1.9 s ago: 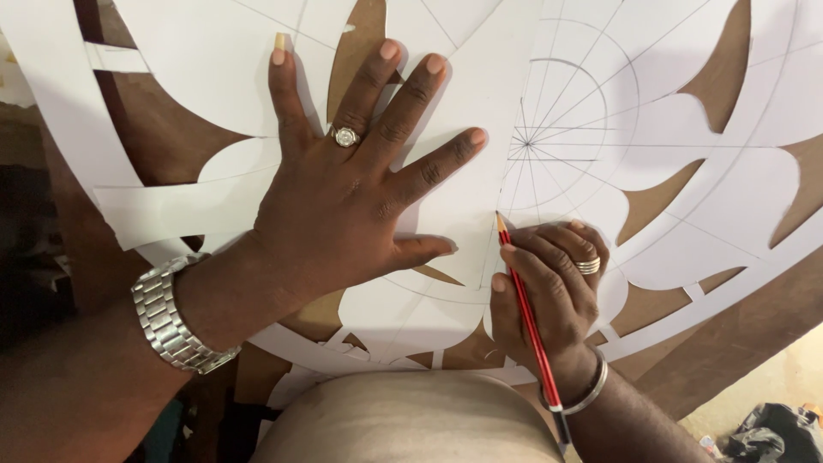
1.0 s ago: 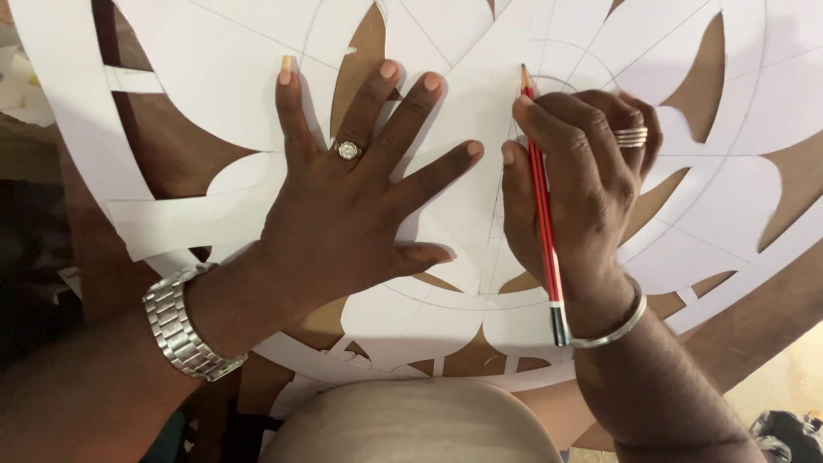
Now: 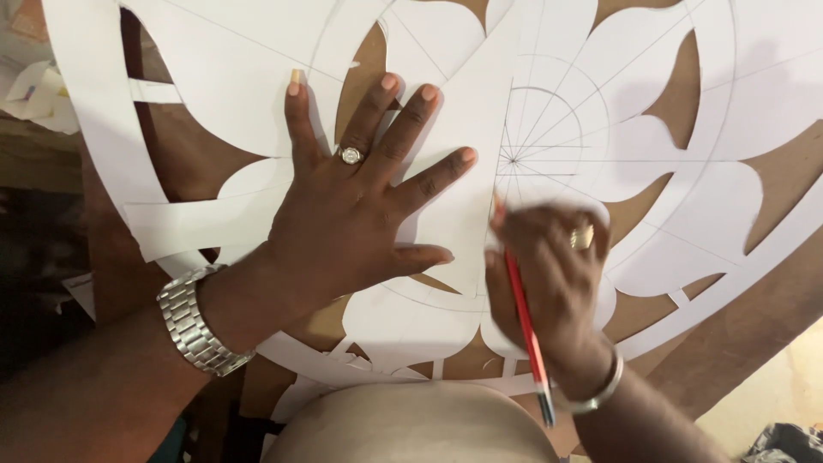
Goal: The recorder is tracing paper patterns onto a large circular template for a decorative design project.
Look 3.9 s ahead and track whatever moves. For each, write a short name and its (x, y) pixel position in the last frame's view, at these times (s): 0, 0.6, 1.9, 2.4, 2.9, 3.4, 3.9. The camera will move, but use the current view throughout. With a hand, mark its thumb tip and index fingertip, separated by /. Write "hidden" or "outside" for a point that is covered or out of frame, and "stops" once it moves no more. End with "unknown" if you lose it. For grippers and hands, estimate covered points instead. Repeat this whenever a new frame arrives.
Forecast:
red pencil: (523, 311) (507, 332) (568, 282) (537, 188) (555, 203) (550, 233) (550, 234)
curved white paper pattern piece: (431, 221) (436, 210) (407, 255) (413, 91) (408, 137) (418, 145) (440, 151)
left hand: (442, 263)/(471, 156) (442, 261)/(446, 151) (355, 184)/(379, 160) (395, 172)/(302, 70) (436, 183)/(388, 63) (455, 191)/(425, 58) (491, 187)/(467, 50)
right hand: (490, 239)/(496, 220) (475, 301)/(489, 285) (527, 234)/(550, 235) (522, 144)/(537, 129) (545, 170)/(549, 170) (553, 194)/(547, 211) (555, 194)/(550, 210)

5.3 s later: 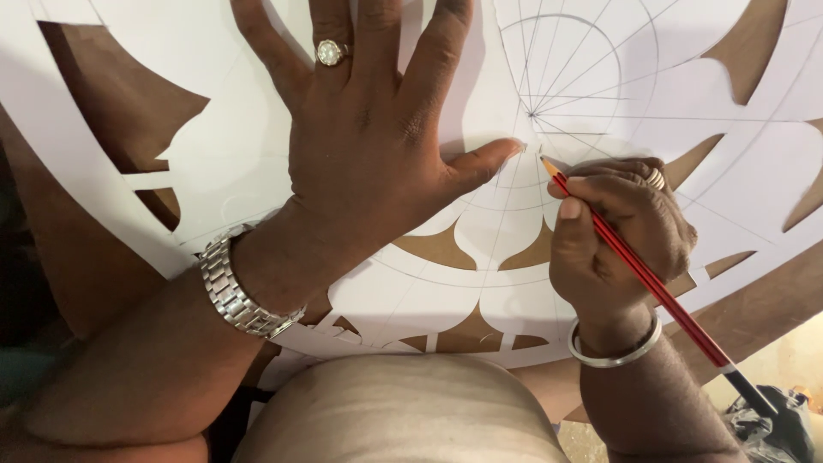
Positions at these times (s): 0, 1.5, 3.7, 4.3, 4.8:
red pencil: (656, 286) (651, 284) (640, 281) (677, 231) (652, 218)
curved white paper pattern piece: (450, 109) (450, 108) hidden hidden (463, 18)
right hand: (567, 185)/(578, 184) (567, 181)/(578, 181) (570, 183)/(586, 174) (598, 127)/(610, 117) (587, 102)/(594, 106)

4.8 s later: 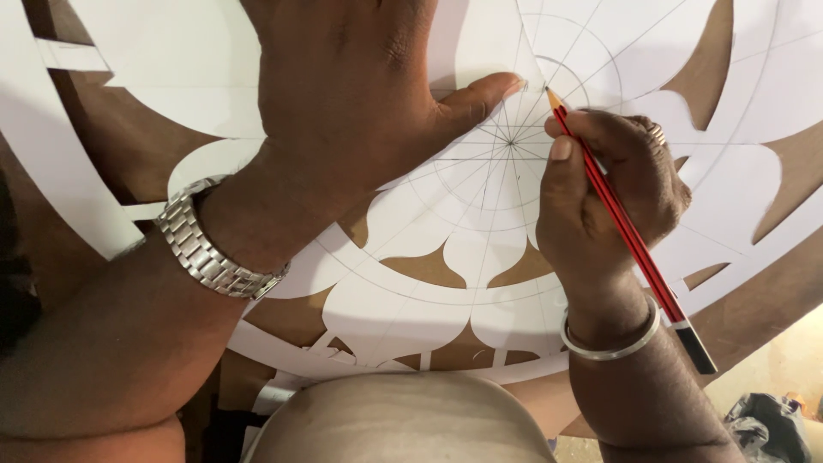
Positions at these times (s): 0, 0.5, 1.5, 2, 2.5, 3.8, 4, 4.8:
red pencil: (629, 230) (623, 229) (632, 233) (640, 237) (627, 236) (484, 307) (483, 303) (480, 299)
curved white paper pattern piece: (450, 49) (450, 47) (456, 43) (423, 37) (391, 32) (417, 202) (423, 200) (463, 188)
right hand: (565, 124)/(572, 127) (559, 125)/(571, 120) (562, 124)/(571, 125) (575, 136)/(581, 129) (572, 147)/(578, 141) (467, 273)/(469, 253) (465, 270)/(469, 247) (459, 266)/(466, 242)

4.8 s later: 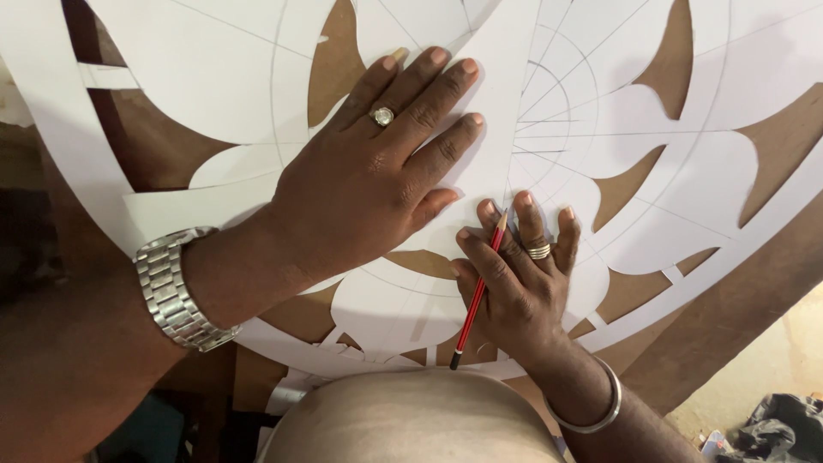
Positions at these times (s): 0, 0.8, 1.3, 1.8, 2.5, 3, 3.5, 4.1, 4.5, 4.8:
red pencil: (480, 289) (477, 292) (474, 295) (473, 298) (503, 315) (564, 325) (540, 259) (552, 339) (562, 326) (560, 327)
curved white paper pattern piece: (457, 180) (462, 181) (460, 182) (464, 181) (466, 188) (467, 196) (463, 197) (461, 197) (468, 183) (466, 171)
left hand: (450, 201)/(471, 125) (457, 208)/(474, 124) (460, 209)/(473, 123) (464, 208)/(477, 123) (472, 219)/(474, 129) (480, 222)/(467, 132) (479, 222)/(474, 134) (477, 224)/(475, 132) (471, 229)/(483, 110) (463, 213)/(473, 74)
right hand: (458, 258)/(463, 233) (456, 259)/(457, 238) (456, 257)/(451, 243) (459, 257)/(448, 247) (473, 260)/(467, 240) (518, 248)/(529, 239) (519, 184)/(525, 175) (514, 258)/(520, 245) (532, 278)/(542, 256) (529, 280)/(540, 257)

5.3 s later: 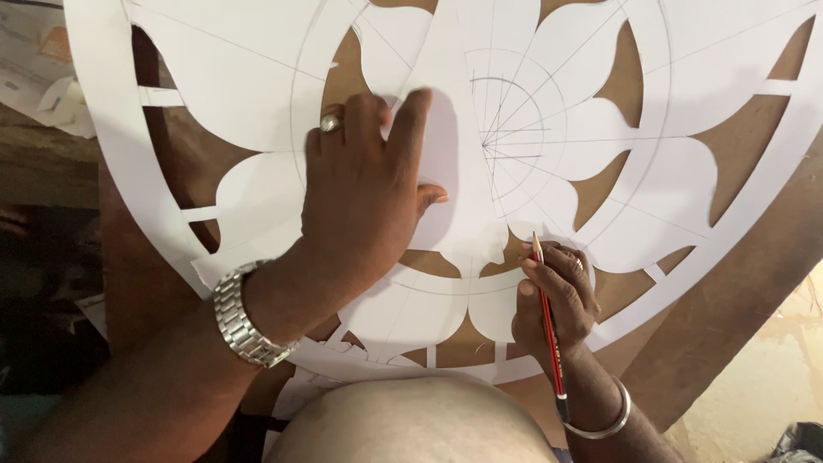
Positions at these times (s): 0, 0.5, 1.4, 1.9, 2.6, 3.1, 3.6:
red pencil: (549, 327) (531, 315) (522, 370) (562, 418) (522, 397) hidden hidden
curved white paper pattern piece: (444, 216) (422, 247) (422, 277) hidden hidden hidden hidden
left hand: (440, 205)/(421, 96) (416, 268)/(397, 186) (385, 292)/(358, 231) unknown
right hand: (518, 280)/(528, 260) (504, 261)/(510, 249) (478, 328)/(484, 314) (520, 378)/(520, 345) (562, 408)/(541, 384) unknown

